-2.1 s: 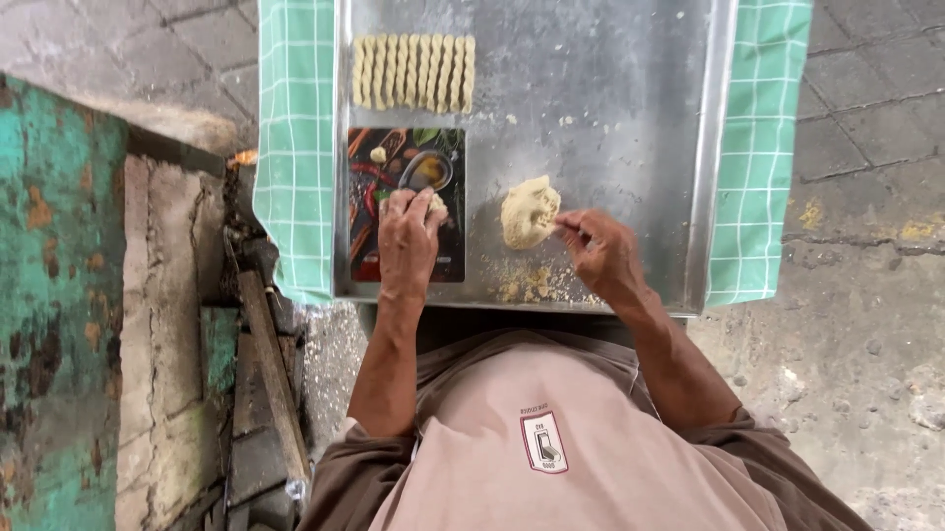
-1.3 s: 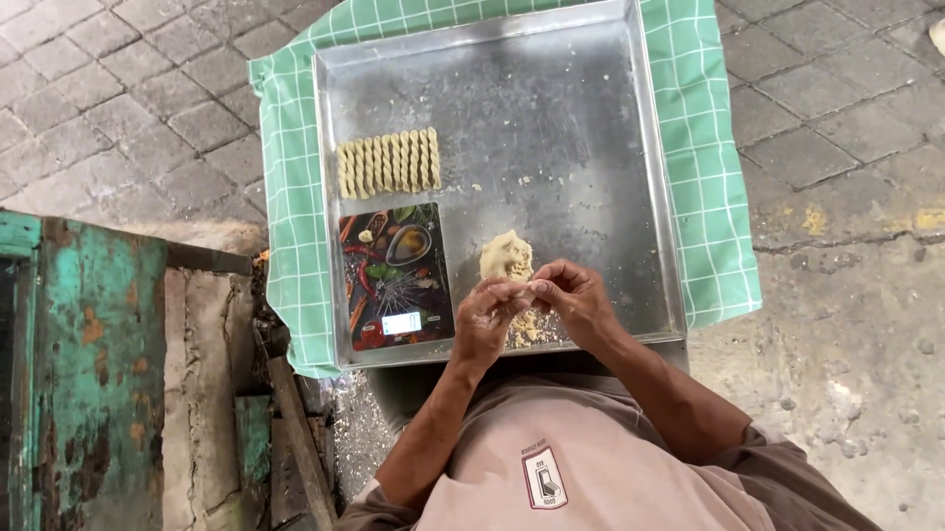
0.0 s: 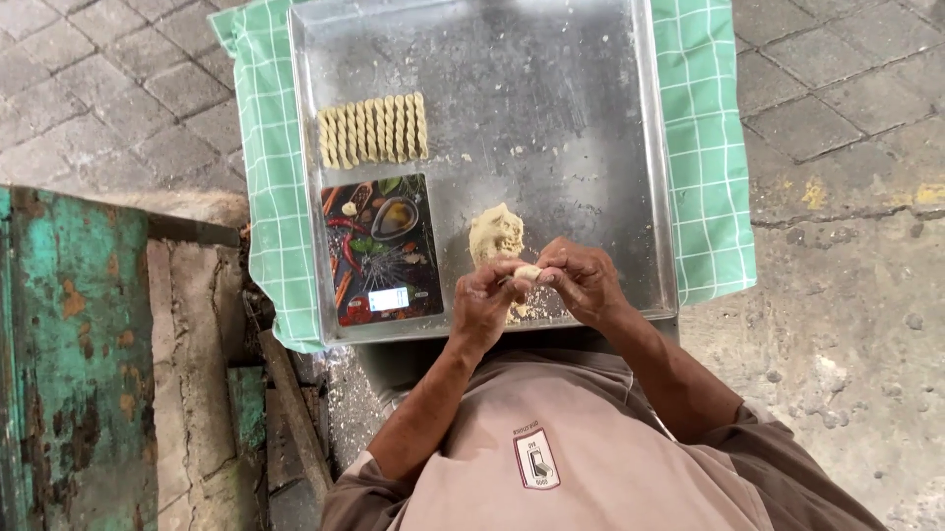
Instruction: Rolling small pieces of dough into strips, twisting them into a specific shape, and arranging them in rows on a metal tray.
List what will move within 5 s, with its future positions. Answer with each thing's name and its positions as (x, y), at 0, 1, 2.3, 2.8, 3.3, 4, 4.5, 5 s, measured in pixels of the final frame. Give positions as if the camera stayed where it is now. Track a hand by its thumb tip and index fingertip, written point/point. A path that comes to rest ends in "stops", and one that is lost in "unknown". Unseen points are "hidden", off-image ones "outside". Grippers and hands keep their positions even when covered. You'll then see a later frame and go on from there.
small piece of pale dough: (527, 273) (516, 268) (539, 263) (542, 258) (536, 257) (539, 262) (527, 260) (534, 252)
left hand: (534, 280)/(530, 271) (504, 258)/(520, 263) (537, 269)/(535, 257) (538, 257)/(538, 259) (538, 260)/(539, 247) (540, 269)/(541, 272) (535, 269)/(533, 252) (524, 251)/(521, 231)
right hand: (536, 271)/(537, 272) (524, 265)/(526, 259) (543, 260)/(539, 256) (547, 257)/(545, 249) (543, 252)/(542, 251) (539, 261)/(538, 259) (533, 266)/(535, 258) (528, 262)/(528, 242)

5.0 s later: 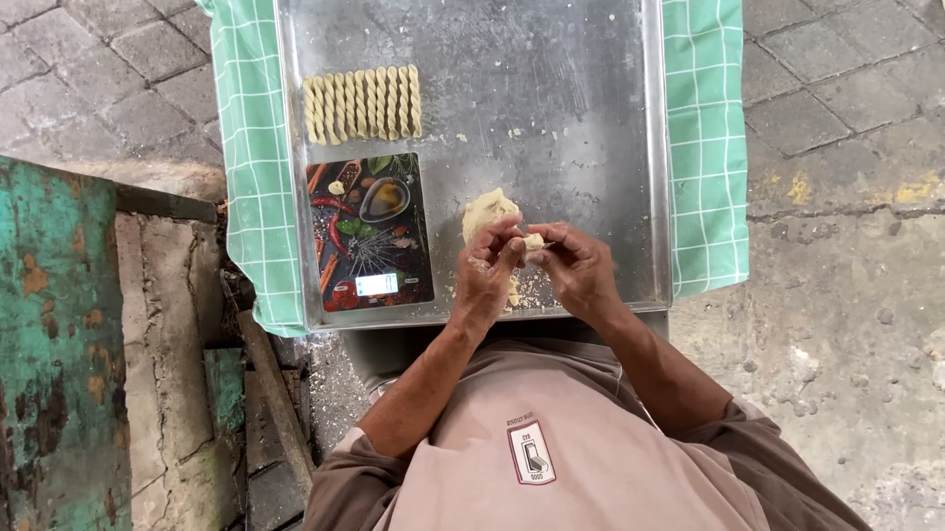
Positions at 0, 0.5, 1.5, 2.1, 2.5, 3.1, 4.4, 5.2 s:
small piece of pale dough: (533, 242) (534, 242) (549, 242) (545, 255) (545, 246) hidden (565, 123) hidden
left hand: (522, 240)/(519, 218) (533, 243)/(530, 234) (544, 249)/(543, 222) (540, 245)/(550, 268) (534, 244)/(544, 279) (512, 326)/(513, 312) stops
right hand: (526, 252)/(526, 231) (545, 235)/(532, 247) (555, 235)/(553, 232) (545, 260)/(548, 236) (540, 252)/(546, 235) (540, 162)/(549, 120) (516, 52)/outside (522, 130)/(531, 73)

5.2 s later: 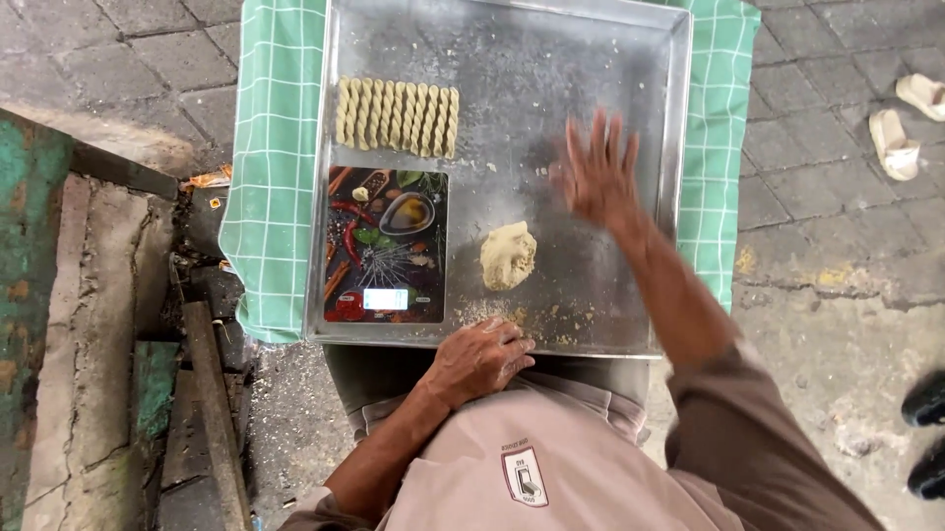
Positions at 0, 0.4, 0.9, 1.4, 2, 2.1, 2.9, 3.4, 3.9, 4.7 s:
small piece of pale dough: hidden hidden hidden hidden (588, 197) (582, 180) hidden hidden hidden (590, 225)
right hand: (552, 172)/(569, 121) (553, 163)/(578, 118) (559, 208)/(563, 170) (548, 166)/(574, 123) (548, 151)/(569, 105) (545, 115)/(562, 65) (551, 163)/(567, 122) (541, 193)/(560, 148) (548, 167)/(567, 123) (546, 249)/(558, 207)

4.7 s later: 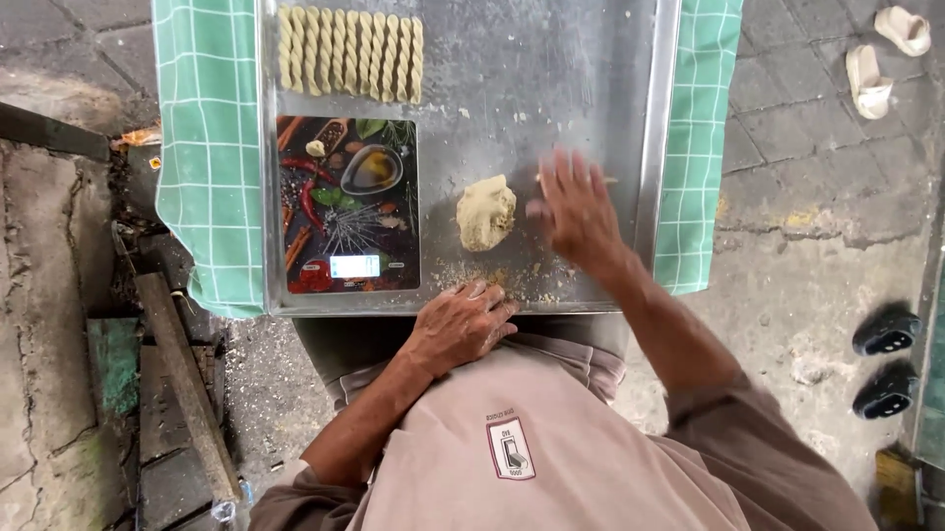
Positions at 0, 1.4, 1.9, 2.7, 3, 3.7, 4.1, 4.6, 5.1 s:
small piece of pale dough: (576, 178) (574, 139) (576, 192) (577, 171) (577, 147) (575, 164) (571, 104) (573, 173) (570, 115)
right hand: (530, 206)/(541, 159) (547, 47)/outside (537, 191)/(548, 144) (520, 179)/(530, 122) (516, 113)/(534, 54) (507, 173)/(516, 123) (536, 17)/outside (528, 210)/(539, 157) (537, 48)/outside

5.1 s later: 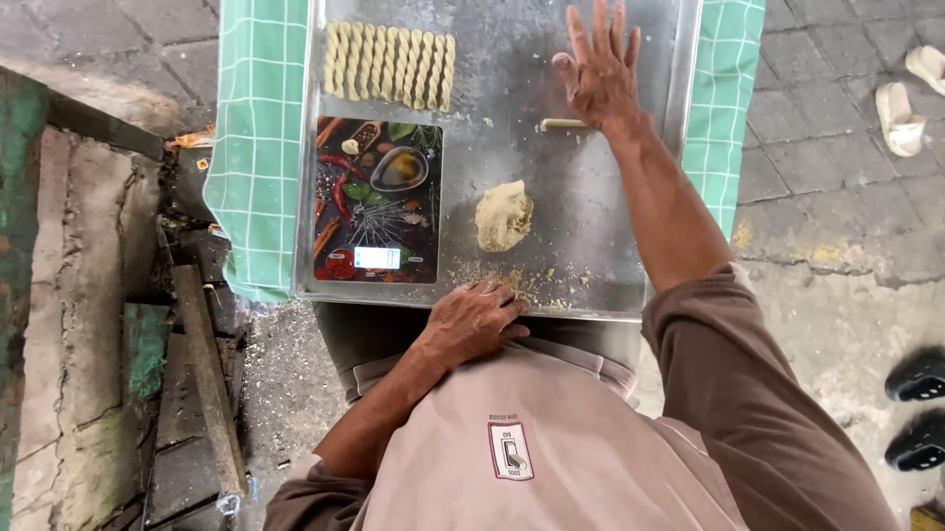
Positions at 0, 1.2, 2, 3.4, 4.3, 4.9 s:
right hand: (556, 61)/(570, 6) (546, 132)/(547, 121) (548, 101)/(547, 53) (509, 60)/(523, 10) (575, 31)/outside (632, 113)/(633, 127)

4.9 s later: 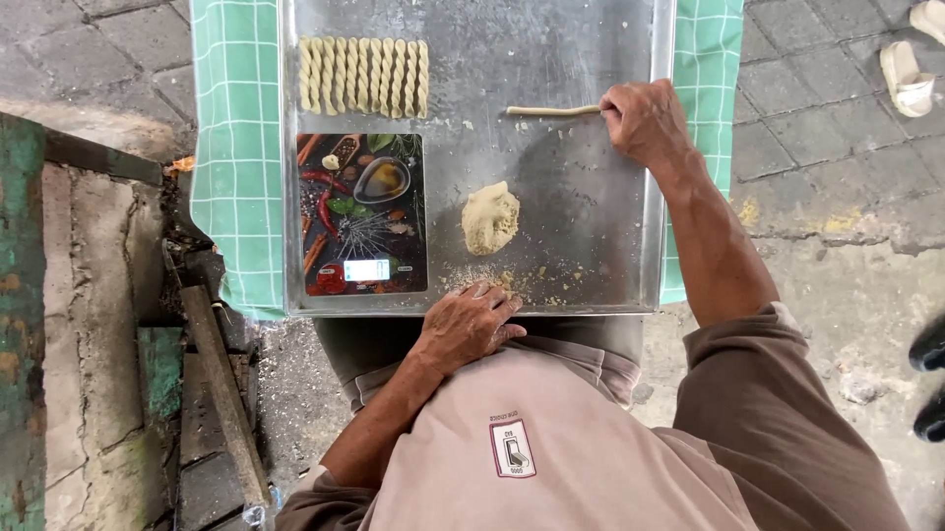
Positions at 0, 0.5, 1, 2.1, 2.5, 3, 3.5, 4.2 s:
small piece of pale dough: (564, 111) (556, 113) (556, 113) (566, 150) (557, 117) (563, 165) (565, 116) (565, 116)
right hand: (612, 104)/(614, 118) (557, 205)/(547, 195) (560, 184)/(557, 182) (520, 143)/(533, 86) (495, 41)/outside (502, 175)/(512, 130) (614, 1)/(613, 11) (629, 81)/(624, 84)

